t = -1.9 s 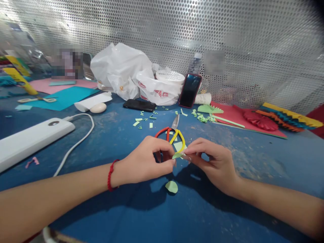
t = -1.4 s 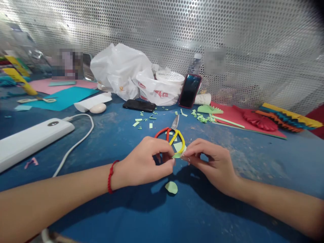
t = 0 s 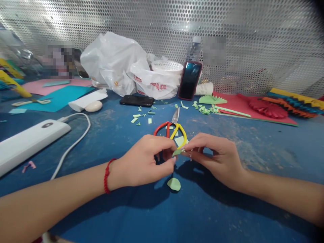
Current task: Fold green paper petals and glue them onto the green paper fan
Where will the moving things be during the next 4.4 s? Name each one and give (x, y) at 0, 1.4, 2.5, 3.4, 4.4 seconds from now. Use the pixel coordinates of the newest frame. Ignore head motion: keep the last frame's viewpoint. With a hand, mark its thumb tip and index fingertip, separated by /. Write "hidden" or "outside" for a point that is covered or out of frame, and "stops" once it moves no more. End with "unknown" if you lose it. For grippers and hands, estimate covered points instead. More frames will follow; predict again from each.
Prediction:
small green paper petal: (177, 152) (179, 152) (178, 155) (178, 160) (180, 162)
left hand: (172, 158)/(173, 162) (174, 156)/(173, 164) (173, 161)/(169, 168) (174, 163)/(170, 171) (177, 164)/(172, 173)
right hand: (187, 152)/(184, 153) (188, 150)/(183, 155) (185, 155)/(186, 149) (183, 160)/(182, 157) (184, 160)/(185, 161)

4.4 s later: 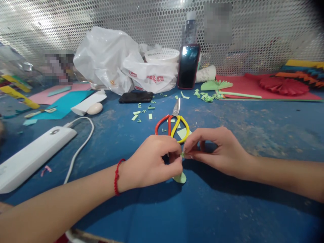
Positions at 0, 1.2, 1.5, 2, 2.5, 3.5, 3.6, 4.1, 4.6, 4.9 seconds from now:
small green paper petal: (183, 155) (183, 152) (183, 153) (184, 152) (184, 156) (181, 154) (181, 153) (183, 147) (185, 141) (212, 96)
left hand: (180, 157)/(176, 166) (183, 153)/(180, 162) (183, 155)/(183, 166) (190, 157)/(183, 166) (191, 163)/(183, 170) (186, 157)/(176, 167) (185, 156)/(176, 167) (190, 157)/(177, 172) (182, 146)/(167, 167) (188, 163)/(170, 175)
right hand: (187, 153)/(187, 154) (183, 152)/(188, 153) (185, 154)/(189, 154) (186, 156)/(189, 156) (188, 158)/(191, 160) (188, 159)/(184, 164) (187, 155)/(186, 162) (185, 166)/(189, 170) (186, 141)/(193, 144) (217, 85)/(214, 93)

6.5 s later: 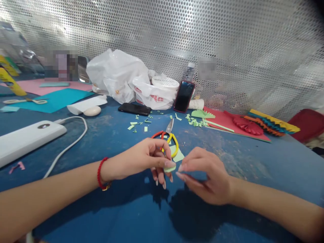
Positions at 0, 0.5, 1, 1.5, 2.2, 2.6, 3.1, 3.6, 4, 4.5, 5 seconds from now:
small green paper petal: (170, 167) (172, 161) (169, 168) (169, 168) (170, 158) (172, 159) (172, 157) (173, 155) stops
left hand: (177, 165)/(167, 161) (177, 160)/(168, 153) (175, 166)/(167, 161) (172, 170)/(171, 164) (172, 161)/(170, 155) (171, 164)/(170, 155) (171, 162)/(170, 154) (172, 161)/(172, 166) (171, 157)/(170, 163) (169, 160)/(169, 161) (166, 159)/(169, 160)
right hand: (183, 174)/(183, 174) (176, 167)/(179, 161) (175, 170)/(177, 166) (176, 168)/(176, 169) (177, 158)/(175, 159) (179, 157)/(179, 157) (178, 157)/(180, 158) (184, 153)/(178, 155) stops

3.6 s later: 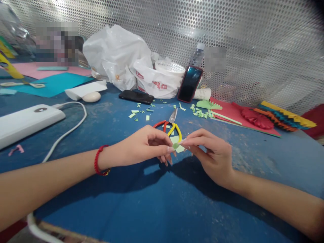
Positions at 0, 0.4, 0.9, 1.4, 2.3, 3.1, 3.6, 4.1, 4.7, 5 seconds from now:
left hand: (175, 152)/(175, 156) (173, 147)/(173, 153) (171, 151)/(171, 151) (168, 150)/(171, 150) (168, 152)/(167, 158) stops
right hand: (188, 144)/(182, 146) (187, 144)/(181, 147) (187, 144)/(182, 148) (187, 145)/(180, 148) (182, 147)/(178, 141) (181, 148)/(181, 147) (182, 148)/(179, 150) (179, 150)/(177, 148) (178, 151)/(177, 151) (180, 152)/(177, 152)

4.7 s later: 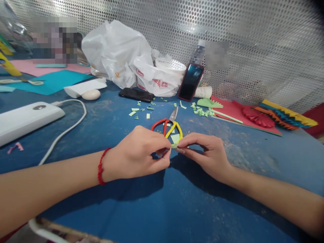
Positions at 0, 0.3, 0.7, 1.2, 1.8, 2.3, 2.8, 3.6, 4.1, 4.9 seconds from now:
small green paper petal: (174, 146) (174, 146) (175, 147) (175, 150) (176, 152) (174, 153) (175, 152) hidden hidden (207, 108)
left hand: (169, 149)/(168, 154) (169, 149)/(167, 155) (169, 151)/(169, 156) (170, 153)/(170, 160) (171, 156)/(172, 160) (172, 158)/(171, 161) (168, 156)/(170, 160) (169, 178)/(171, 181) unknown
right hand: (179, 149)/(178, 149) (180, 150)/(178, 150) (182, 150)/(180, 150) (180, 151)/(183, 150) (179, 151)/(183, 151) (180, 153)/(182, 153) (176, 155)/(179, 142) (177, 176)/(179, 181) (176, 167)/(181, 179) (208, 109)/(202, 120)

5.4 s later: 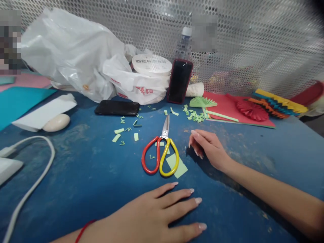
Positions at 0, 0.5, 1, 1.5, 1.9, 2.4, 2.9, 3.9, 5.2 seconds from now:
scissors with red and yellow handles: (161, 147) (161, 147) (161, 147) (156, 141) (144, 127) stops
light green paper rectangle: (177, 165) (177, 165) (177, 165) (177, 165) (177, 165) (177, 165) (177, 165) (177, 166) (175, 146)
left hand: outside/(206, 231) outside outside (173, 208)/(182, 169) outside/(195, 189) (168, 187)/(175, 153) (189, 222)/(211, 197) (189, 183)/(176, 158) (180, 155)/(173, 149)
right hand: (192, 132)/(191, 147) (209, 126)/(201, 118) (203, 130)/(196, 124) (205, 132)/(210, 109) (204, 134)/(204, 114) (203, 133)/(205, 113) (200, 133)/(200, 116) (187, 133)/(185, 128) (176, 151)/(180, 155)

